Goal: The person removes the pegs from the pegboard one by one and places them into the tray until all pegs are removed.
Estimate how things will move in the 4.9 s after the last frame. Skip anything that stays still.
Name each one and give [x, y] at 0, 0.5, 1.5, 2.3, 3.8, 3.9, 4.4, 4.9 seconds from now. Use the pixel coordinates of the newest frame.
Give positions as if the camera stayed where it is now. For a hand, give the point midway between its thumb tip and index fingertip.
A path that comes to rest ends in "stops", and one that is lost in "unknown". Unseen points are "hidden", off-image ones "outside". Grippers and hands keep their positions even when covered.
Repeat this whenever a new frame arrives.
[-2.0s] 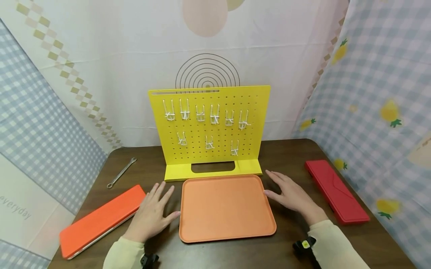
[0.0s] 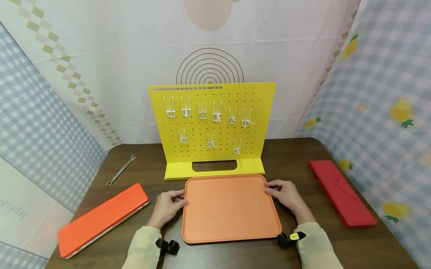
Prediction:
white wire peg hook: [170, 109] [170, 109] [170, 109] [170, 109] [170, 108] [170, 108] [169, 107] [176, 129]
left hand: [189, 195] [189, 195] [188, 193] [171, 139] [171, 112] [171, 112] [172, 113] [176, 133]

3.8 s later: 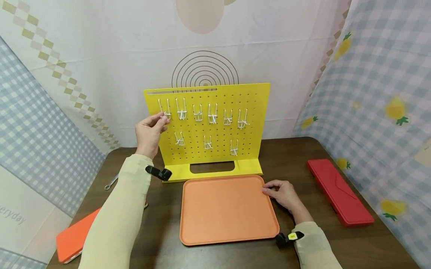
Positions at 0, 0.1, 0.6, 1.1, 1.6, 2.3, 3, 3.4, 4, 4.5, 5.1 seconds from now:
white wire peg hook: [166, 111] [166, 110] [165, 110] [172, 131] [189, 160] [222, 177] [242, 182] [246, 183] stops
left hand: [167, 114] [167, 114] [168, 116] [171, 135] [188, 161] [220, 173] [243, 175] [246, 175] [247, 176] stops

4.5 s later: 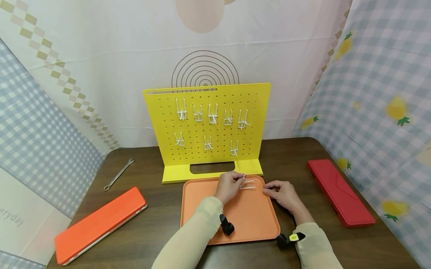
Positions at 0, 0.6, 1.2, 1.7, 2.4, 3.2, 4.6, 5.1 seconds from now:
left hand: [247, 177] [249, 179] [250, 180] [249, 180] [202, 154] [181, 122] [186, 116] [185, 115]

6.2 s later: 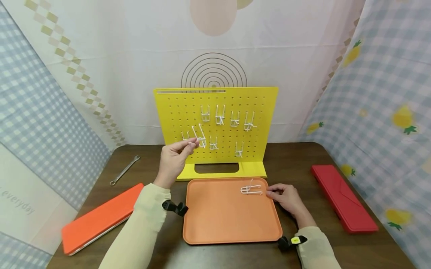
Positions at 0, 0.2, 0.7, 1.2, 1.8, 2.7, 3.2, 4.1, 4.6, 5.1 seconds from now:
white wire peg hook: [200, 137] [204, 148] [215, 171] [217, 189] [240, 204] [255, 208] stops
left hand: [197, 142] [200, 150] [213, 167] [219, 176] [241, 190] [258, 197] [258, 198] [259, 198] [257, 195] [244, 183]

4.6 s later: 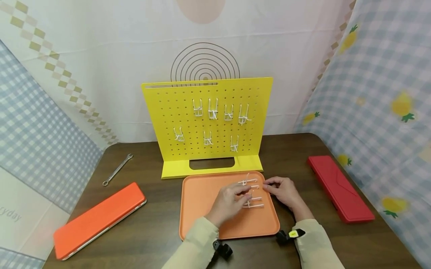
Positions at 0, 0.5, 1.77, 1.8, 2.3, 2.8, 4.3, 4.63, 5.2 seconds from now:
white wire peg hook: [198, 109] [198, 109] [198, 109] [198, 109] [198, 109] [198, 108] [197, 125] [192, 147] [203, 181]
left hand: [253, 191] [240, 179] [198, 114] [198, 113] [204, 109] [205, 109] [200, 126] [193, 148] [204, 176]

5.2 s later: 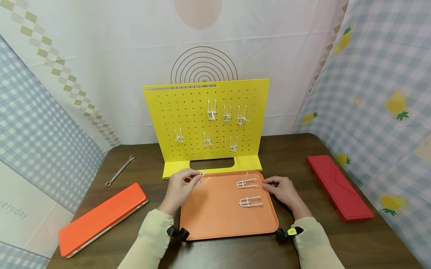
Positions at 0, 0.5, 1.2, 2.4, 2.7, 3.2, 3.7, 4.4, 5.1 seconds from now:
white wire peg hook: [203, 180] [217, 200] [239, 215] [257, 216] stops
left hand: [203, 175] [220, 193] [243, 209] [263, 213] [264, 213] [263, 212] [263, 211] [225, 194] [175, 149]

